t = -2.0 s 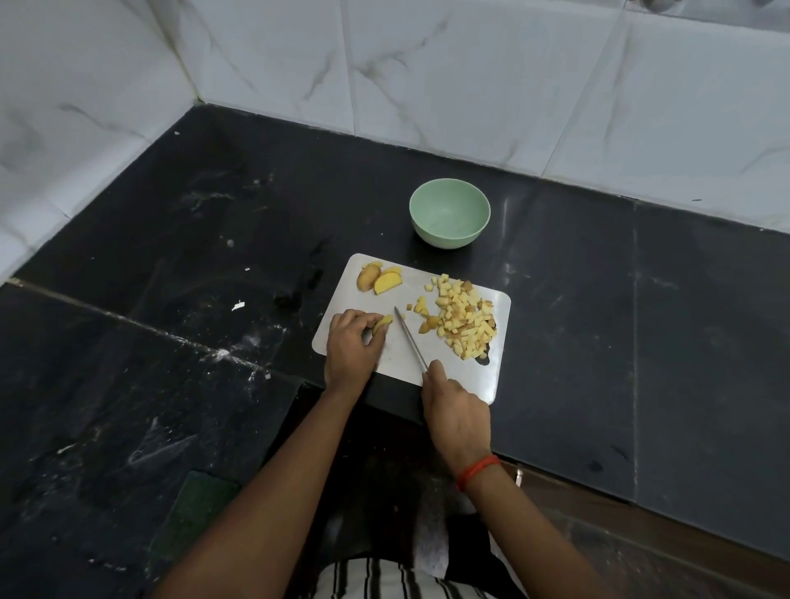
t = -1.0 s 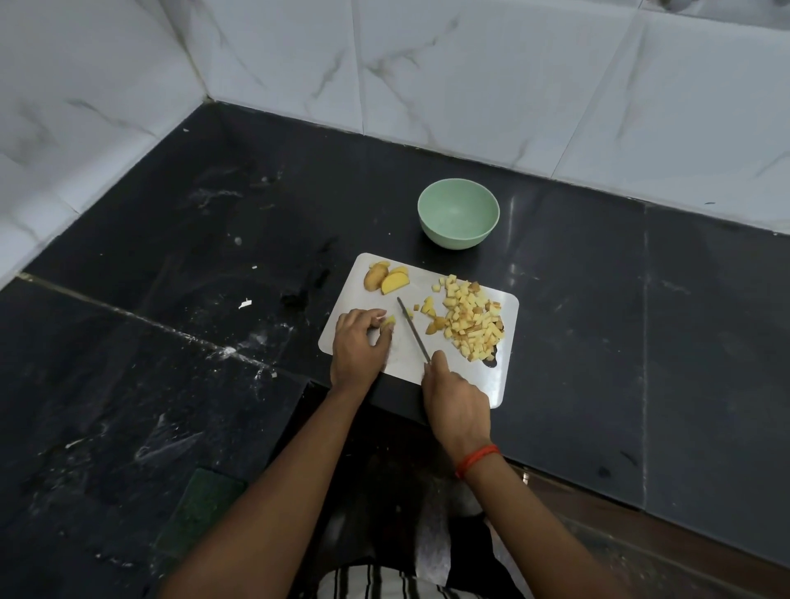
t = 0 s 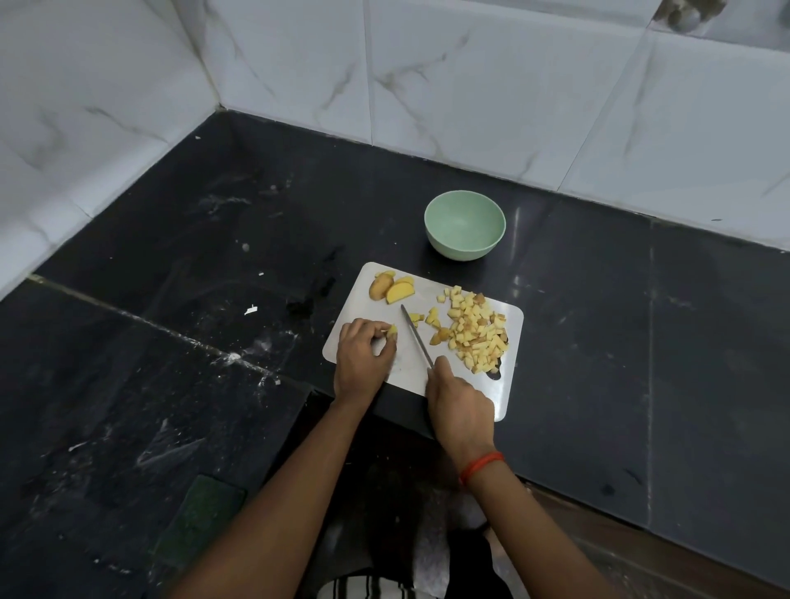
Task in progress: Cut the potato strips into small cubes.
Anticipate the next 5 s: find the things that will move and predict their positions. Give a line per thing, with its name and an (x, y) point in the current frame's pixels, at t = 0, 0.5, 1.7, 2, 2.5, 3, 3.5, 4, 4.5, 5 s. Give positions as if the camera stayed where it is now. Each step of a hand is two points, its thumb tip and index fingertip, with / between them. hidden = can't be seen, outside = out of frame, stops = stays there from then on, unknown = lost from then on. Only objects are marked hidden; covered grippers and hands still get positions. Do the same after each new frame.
kitchen knife: (418, 340) (406, 339) (447, 323) (447, 324) (447, 323) (438, 324) (400, 339) (392, 321) (415, 379) (392, 328)
yellow potato slice: (400, 291) (400, 291) (400, 291) (402, 291) (391, 324) (394, 334) stops
left hand: (392, 336)/(389, 333) (395, 334)/(391, 337) (413, 316)/(416, 305) (401, 295)/(392, 275) (388, 325)/(382, 329) (393, 350)/(389, 332) (393, 348)/(393, 338) (390, 345)/(393, 341) (390, 346)/(391, 338) (383, 346)/(390, 340)
right hand: (433, 378)/(441, 379) (421, 372)/(430, 375) (459, 366)/(462, 377) (458, 367)/(460, 375) (458, 367)/(461, 377) (447, 360)/(453, 363) (411, 374)/(418, 375) (409, 391)/(413, 358) (433, 444)/(431, 425) (406, 369)/(407, 352)

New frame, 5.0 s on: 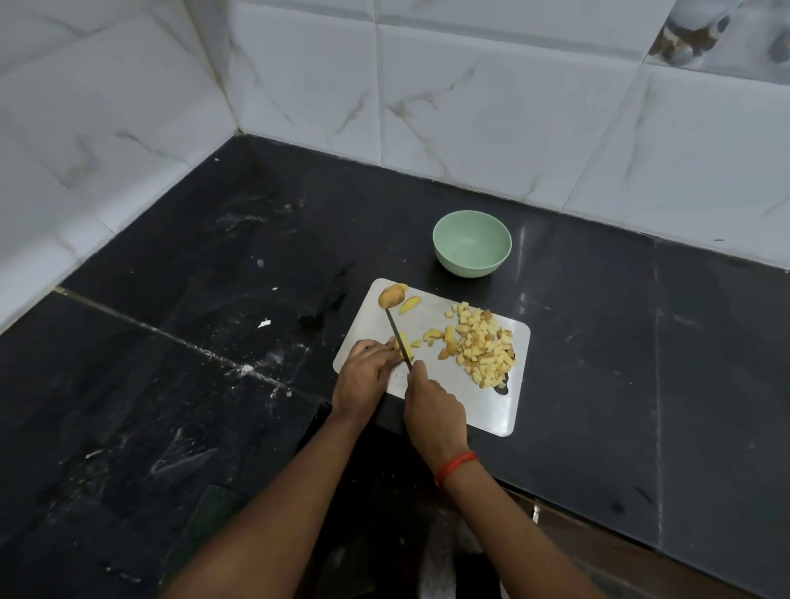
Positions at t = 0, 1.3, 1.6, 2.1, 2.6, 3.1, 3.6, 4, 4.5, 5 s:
kitchen knife: (401, 342) (455, 340) (459, 342) (457, 341) (458, 342) (438, 357) (431, 359) (447, 373) (429, 357) (457, 354)
potato strip: hidden hidden hidden (407, 345) (408, 358) (418, 359) (415, 359) (411, 354) (391, 329) (408, 346)
left hand: (392, 360)/(399, 354) (408, 361)/(397, 330) (408, 359)/(399, 331) (398, 344)/(405, 328) (411, 362)/(404, 356) (420, 364)/(416, 358) (420, 359)/(418, 352) (415, 355)/(413, 353) (393, 334)/(389, 335) (415, 346)/(410, 344)
right hand: (415, 382)/(415, 365) (467, 378)/(470, 388) (469, 383)/(470, 386) (467, 384)/(472, 389) (467, 384)/(471, 391) (451, 398)/(457, 406) (445, 409)/(449, 403) (455, 417)/(463, 425) (440, 399)/(446, 404) (464, 390)/(469, 392)

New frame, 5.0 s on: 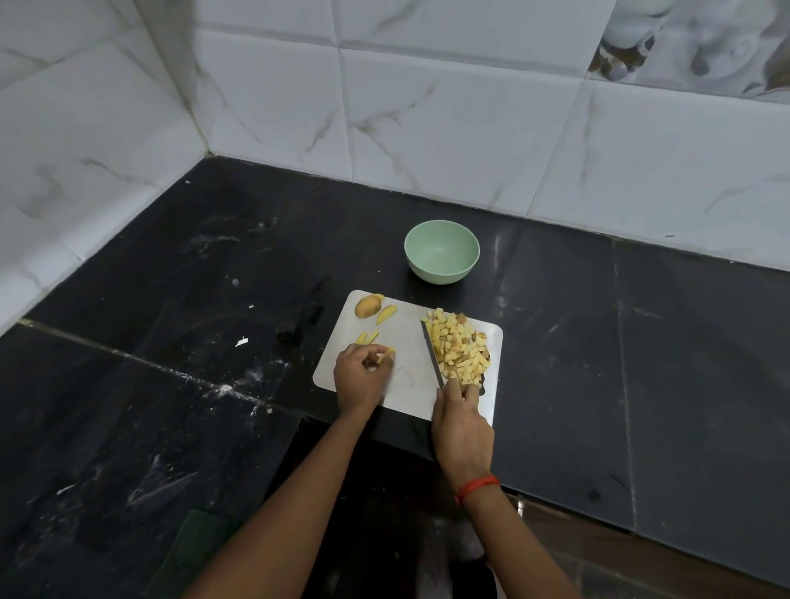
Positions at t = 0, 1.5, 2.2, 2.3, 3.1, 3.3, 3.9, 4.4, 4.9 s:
kitchen knife: (433, 358) (414, 371) (410, 364) (409, 366) (407, 367) (410, 377) (440, 347) (437, 348) (412, 359)
potato strip: (386, 354) (404, 356) (396, 359) (396, 359) (395, 359) (395, 359) (420, 353) hidden hidden
potato strip: (373, 337) (373, 337) (373, 337) (373, 337) (373, 337) (373, 337) (373, 337) (373, 336) (395, 358)
left hand: (393, 354)/(387, 352) (398, 362)/(393, 358) (399, 362)/(394, 356) (399, 361)/(394, 357) (394, 362)/(391, 356) (393, 361)/(391, 357) (416, 357)/(412, 352) (370, 347)/(366, 342) (393, 359)/(391, 355)
right hand: (442, 393)/(447, 394) (438, 438)/(435, 412) (423, 400)/(428, 405) (425, 406)/(427, 404) (421, 401)/(426, 407) (425, 425)/(430, 421) (450, 387)/(453, 396) (447, 388)/(450, 395) (427, 391)/(434, 402)

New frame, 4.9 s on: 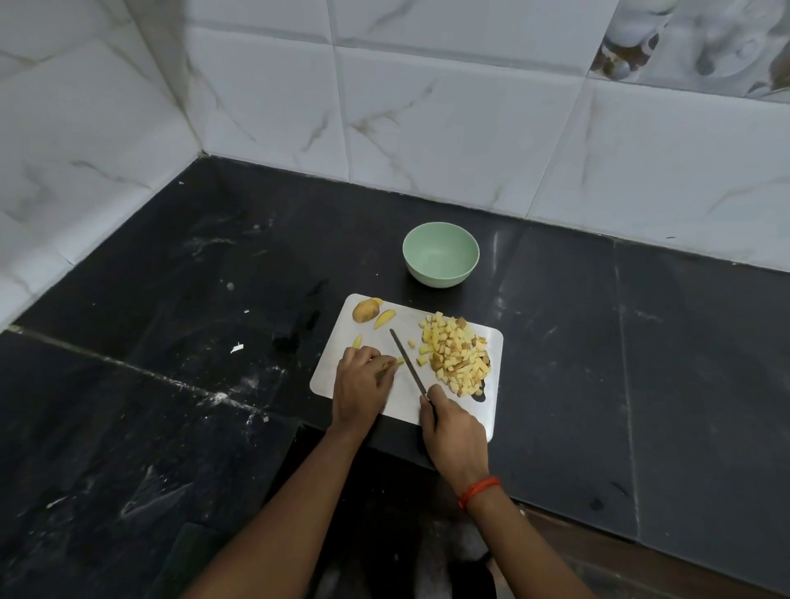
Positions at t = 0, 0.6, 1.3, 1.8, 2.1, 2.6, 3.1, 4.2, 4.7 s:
kitchen knife: (411, 366) (407, 380) (403, 368) (410, 385) (415, 364) (404, 371) (412, 368) (406, 372) (405, 370)
right hand: (426, 399)/(434, 411) (423, 426)/(430, 428) (416, 403)/(424, 411) (425, 429)/(433, 428) (428, 400)/(435, 403) (419, 403)/(427, 415) (423, 421)/(429, 415) (422, 405)/(428, 412) (420, 436)/(423, 415)

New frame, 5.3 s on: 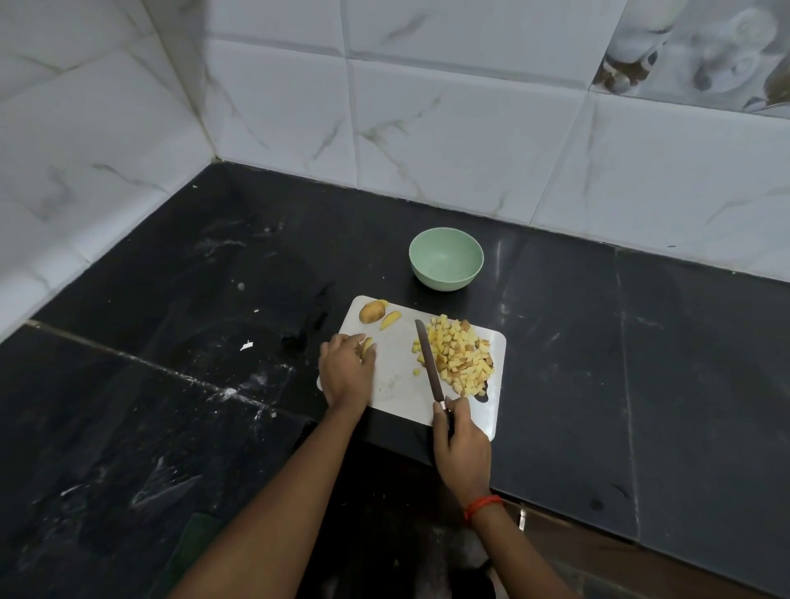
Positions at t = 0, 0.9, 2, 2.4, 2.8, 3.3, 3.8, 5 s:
kitchen knife: (431, 366) (391, 366) (400, 371) (401, 381) (395, 378) (406, 371) (397, 385) (449, 348)
potato strip: (367, 346) (378, 365) (382, 367) (384, 364) (379, 365) (376, 364) (375, 363) (410, 355)
left hand: (370, 345)/(362, 340) (382, 366)/(379, 365) (382, 375)/(382, 368) (380, 370)/(380, 368) (379, 370)/(379, 367) (380, 366)/(376, 367) (379, 366)/(377, 369) (410, 356)/(408, 353)
right hand: (440, 406)/(444, 418) (405, 397)/(413, 404) (409, 412)/(418, 413) (414, 414)/(423, 425) (412, 416)/(417, 418) (411, 416)/(418, 416) (410, 419)/(417, 425) (454, 391)/(458, 399)

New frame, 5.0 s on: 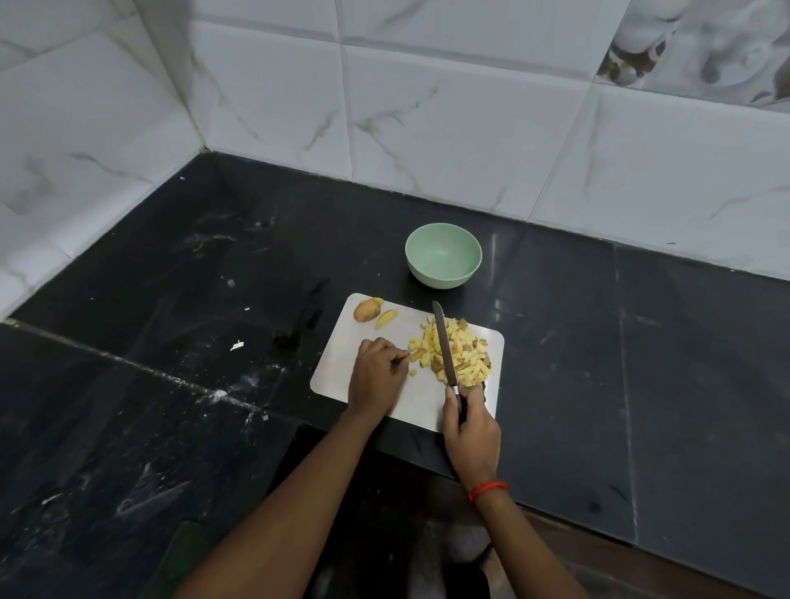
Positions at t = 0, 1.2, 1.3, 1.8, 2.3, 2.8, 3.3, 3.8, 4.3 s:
kitchen knife: (447, 350) (438, 353) (439, 352) (439, 352) (432, 352) (393, 357) (392, 366) (382, 351) (391, 371)
potato wedge with skin: (385, 319) (384, 359) (382, 359) (390, 364) (381, 362) stops
left hand: (406, 357)/(404, 353) (382, 363)/(377, 370) (381, 363)/(373, 374) (390, 364)/(383, 348) (378, 364)/(375, 347) (379, 370)/(380, 359) stops
right hand: (451, 394)/(456, 402) (447, 394)/(450, 405) (447, 394)/(451, 405) (448, 394)/(452, 403) (444, 389)/(447, 403) (410, 388)/(415, 397) (409, 398)/(416, 407) (409, 417)/(403, 386) (423, 445)/(414, 411)

